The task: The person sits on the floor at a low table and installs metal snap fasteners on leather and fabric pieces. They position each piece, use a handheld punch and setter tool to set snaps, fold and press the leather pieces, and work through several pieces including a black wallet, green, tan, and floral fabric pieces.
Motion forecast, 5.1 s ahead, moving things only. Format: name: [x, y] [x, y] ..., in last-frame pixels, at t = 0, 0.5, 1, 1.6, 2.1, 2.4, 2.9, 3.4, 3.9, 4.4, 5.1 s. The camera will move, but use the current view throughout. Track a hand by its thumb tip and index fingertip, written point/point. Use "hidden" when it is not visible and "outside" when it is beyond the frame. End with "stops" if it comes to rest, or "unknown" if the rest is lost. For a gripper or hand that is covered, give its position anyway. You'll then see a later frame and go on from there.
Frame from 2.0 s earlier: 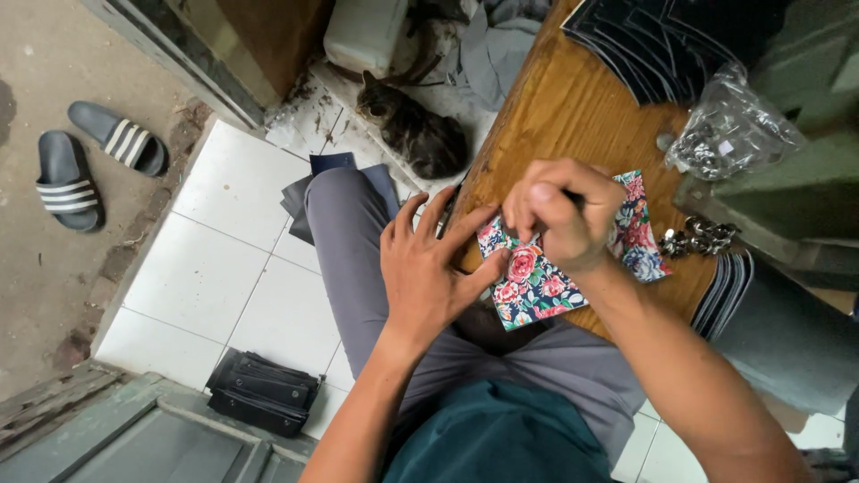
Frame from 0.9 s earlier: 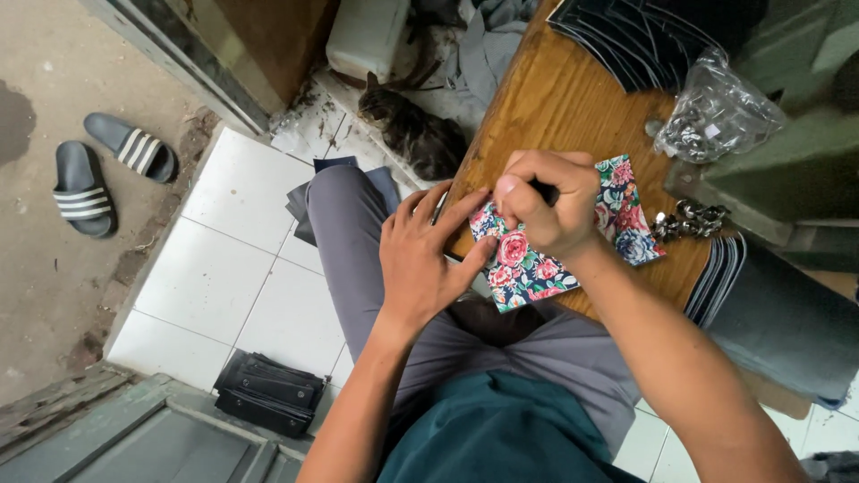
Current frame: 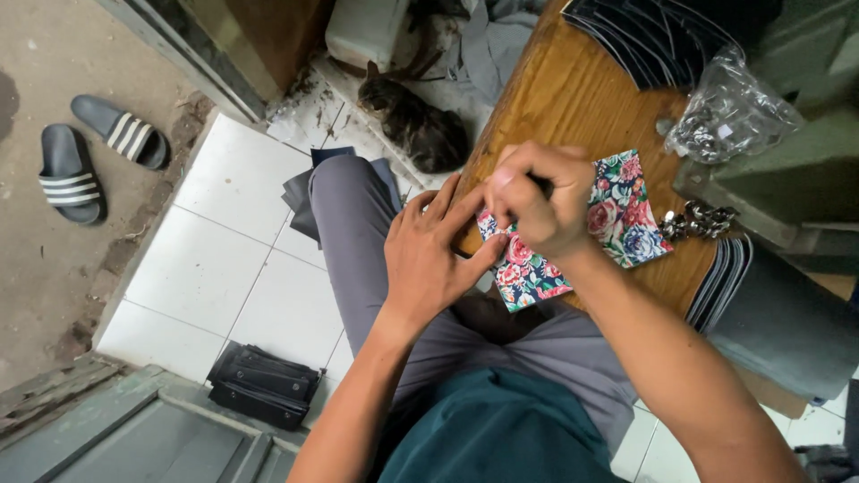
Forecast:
black leather piece with floral lining: [574, 231] [574, 231] [574, 231] [523, 223] [509, 232] [500, 230] stops
rusty metal pipe tool: [526, 195] [543, 184] [485, 226] [636, 259] [646, 245] [622, 186] [591, 180] [641, 227] [615, 201] [593, 203] [619, 199]
left hand: [503, 238]/[487, 190] [503, 238]/[488, 181] [489, 235]/[471, 192] [462, 209]/[462, 146] [564, 255]/[567, 182] [562, 255]/[568, 188] [562, 252]/[565, 188] [566, 253]/[567, 182] [567, 255]/[559, 173] [568, 262]/[534, 156] [566, 262]/[563, 178]
right hand: [484, 178]/[499, 219] [521, 146]/[521, 184] [443, 211]/[452, 228] [667, 229]/[656, 246] [701, 196]/[671, 222] [607, 151]/[598, 181] [562, 156]/[563, 188] [645, 197]/[638, 214] [691, 159]/[670, 179] [593, 176]/[582, 195] [608, 176]/[603, 201]

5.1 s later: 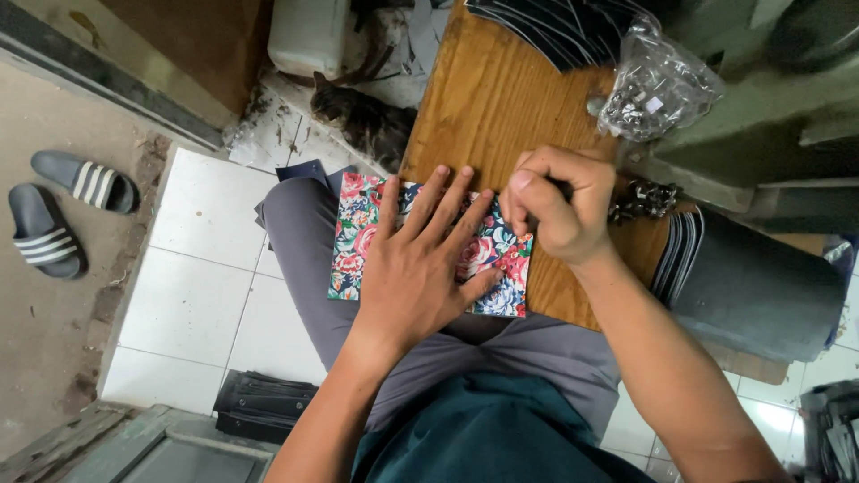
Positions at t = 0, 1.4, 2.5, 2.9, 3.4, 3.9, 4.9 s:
black leather piece with floral lining: [431, 246] [431, 246] [471, 263] [473, 262] [482, 219] [492, 213] outside
rusty metal pipe tool: [544, 199] [462, 215] [675, 267] [683, 260] stops
left hand: [500, 270]/[483, 184] [498, 265]/[475, 203] [514, 277]/[524, 230] [461, 314]/[475, 280] [376, 246]/[343, 221] [473, 256]/[471, 218] [578, 26]/outside
right hand: [520, 180]/[521, 206] [436, 197]/[448, 203] [709, 218]/[686, 234] [723, 299]/[776, 265] [539, 279]/[545, 283] [512, 312]/[499, 281] [633, 319]/[685, 292]

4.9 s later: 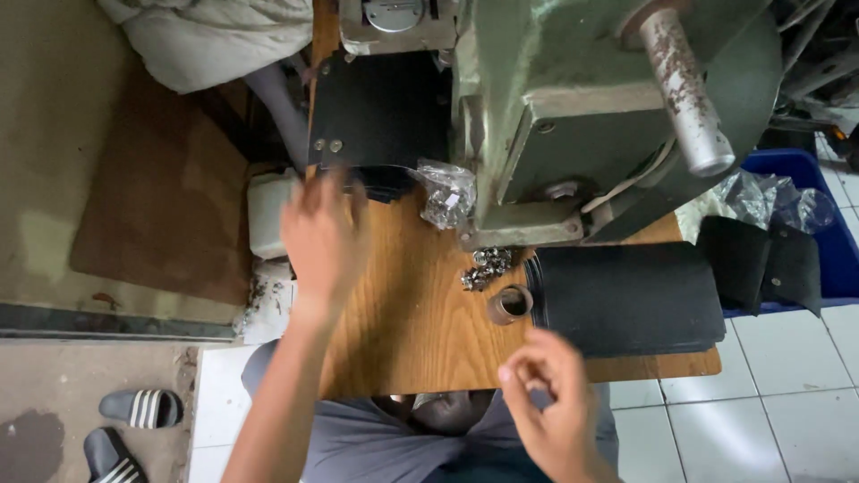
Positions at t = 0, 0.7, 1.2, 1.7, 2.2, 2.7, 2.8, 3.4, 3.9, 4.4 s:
rusty metal pipe tool: [509, 306] [407, 259] [418, 214] stops
black leather piece: [631, 298] [631, 298] [631, 298] [636, 300] [672, 313] [384, 316] [375, 315] [381, 320] stops
round metal snap fastener: hidden hidden hidden hidden hidden hidden hidden [502, 260] [452, 393] [454, 389]
left hand: [352, 194]/[346, 170] [400, 299]/[387, 256] [438, 344]/[436, 303] [571, 344]/[558, 304] [587, 372]/[571, 326] [340, 374]/[317, 364] [346, 372]/[320, 357] [380, 385]/[362, 366] [462, 404]/[449, 386] [452, 397]/[447, 389]
right hand: [504, 369]/[528, 332] [395, 272]/[414, 272] [507, 323]/[507, 282] [744, 333]/[723, 304] [760, 350]/[780, 327] [533, 307]/[534, 281] [536, 282]/[533, 254] [506, 262]/[508, 253] [462, 398]/[459, 382] [465, 387]/[456, 382]

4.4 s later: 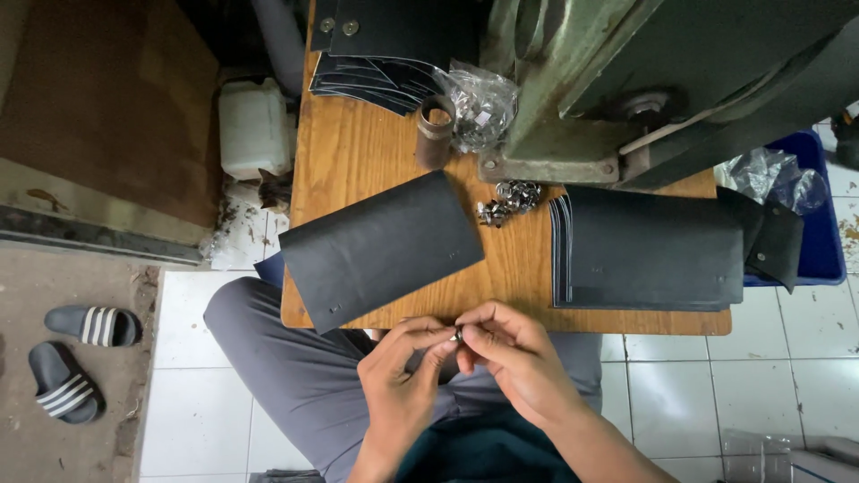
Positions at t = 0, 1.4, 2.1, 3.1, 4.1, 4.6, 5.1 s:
round metal snap fastener: [456, 337] [413, 326] [440, 338] [443, 352] [388, 291] [363, 335] [367, 330]
left hand: [455, 345]/[450, 336] [409, 329]/[408, 324] [439, 351]/[434, 337] [437, 354]/[430, 355] [333, 307]/[344, 301] [337, 332]/[360, 347] [348, 342]/[352, 326]
right hand: [468, 336]/[458, 330] [463, 345]/[458, 341] [454, 349]/[443, 329] [453, 361]/[443, 342] [389, 297]/[388, 292] [366, 338]/[367, 333] [380, 326]/[404, 328]

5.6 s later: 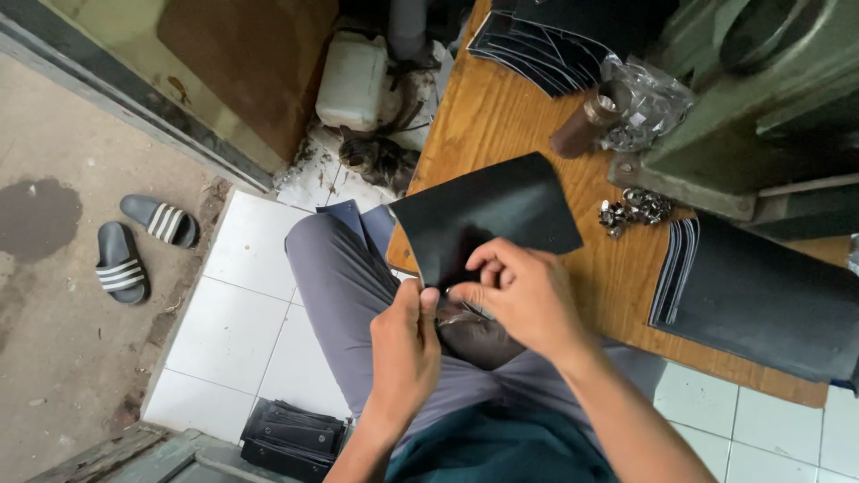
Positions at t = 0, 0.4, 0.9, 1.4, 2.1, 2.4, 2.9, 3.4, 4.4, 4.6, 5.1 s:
black leather piece: [486, 221] [493, 219] [499, 224] [468, 208] [457, 221] [461, 224] [429, 234] [419, 236] [427, 245] [422, 247] [423, 259]
round metal snap fastener: [446, 291] [452, 299] [452, 308] [453, 297] [427, 290] [432, 292] [376, 286] [365, 284] [379, 324] [373, 329] [379, 347]
round metal snap fastener: hidden hidden hidden hidden [618, 230] [619, 239] [624, 245] [514, 257] [529, 273] [532, 274] [538, 287]
left hand: [434, 293]/[433, 298] [435, 298]/[439, 282] [438, 305]/[446, 293] [441, 308]/[447, 303] [417, 293]/[419, 289] [424, 293]/[429, 293] [371, 295]/[376, 292] [365, 286]/[368, 273] [475, 288]/[485, 282] [469, 291]/[491, 300] [475, 297]/[491, 297]
right hand: [457, 295]/[474, 280] [457, 301]/[460, 293] [462, 308]/[482, 326] [459, 300]/[465, 292] [614, 242]/[628, 229] [616, 246]/[632, 224] [628, 255]/[624, 241] [518, 266]/[515, 247] [532, 278]/[536, 272] [538, 281]/[543, 272] [540, 292]/[543, 286]

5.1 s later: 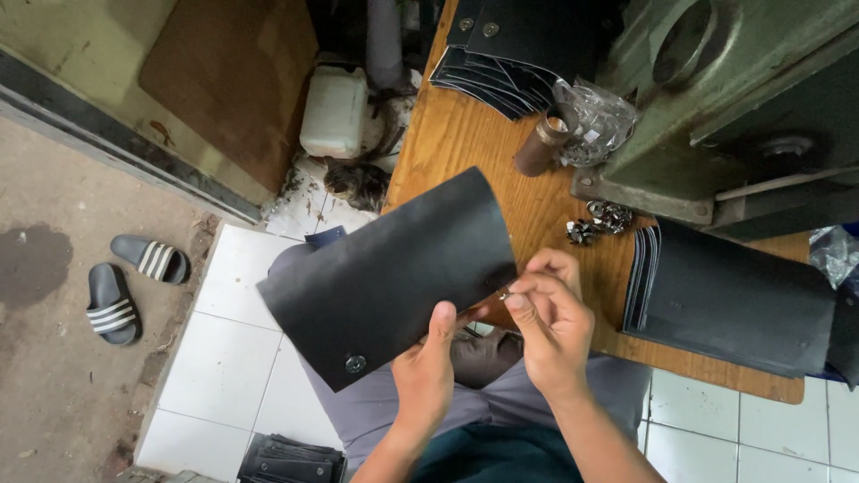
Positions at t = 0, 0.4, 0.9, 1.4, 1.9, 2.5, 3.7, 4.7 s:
black leather piece: [392, 275] [437, 235] [437, 235] [437, 235] [437, 235] [417, 263] [410, 296] [409, 288]
round metal snap fastener: [354, 362] [387, 287] [387, 287] [387, 287] [387, 287] [353, 315] [363, 388] [332, 330]
round metal snap fastener: [505, 295] [517, 288] [505, 325] [502, 329] [506, 246] [511, 267] [507, 296] [489, 308]
left hand: [446, 308]/[464, 308] [474, 290]/[495, 329] [501, 333]/[499, 316] [498, 335]/[496, 323] [375, 309]/[373, 302] [394, 332]/[386, 286] [463, 326]/[468, 304] [433, 318]/[453, 320]
right hand: [506, 300]/[509, 293] [515, 283]/[516, 283] [505, 330]/[508, 321] [504, 334]/[508, 325] [515, 253]/[517, 244] [515, 275]/[519, 268] [511, 302]/[513, 296] [492, 328]/[495, 299]

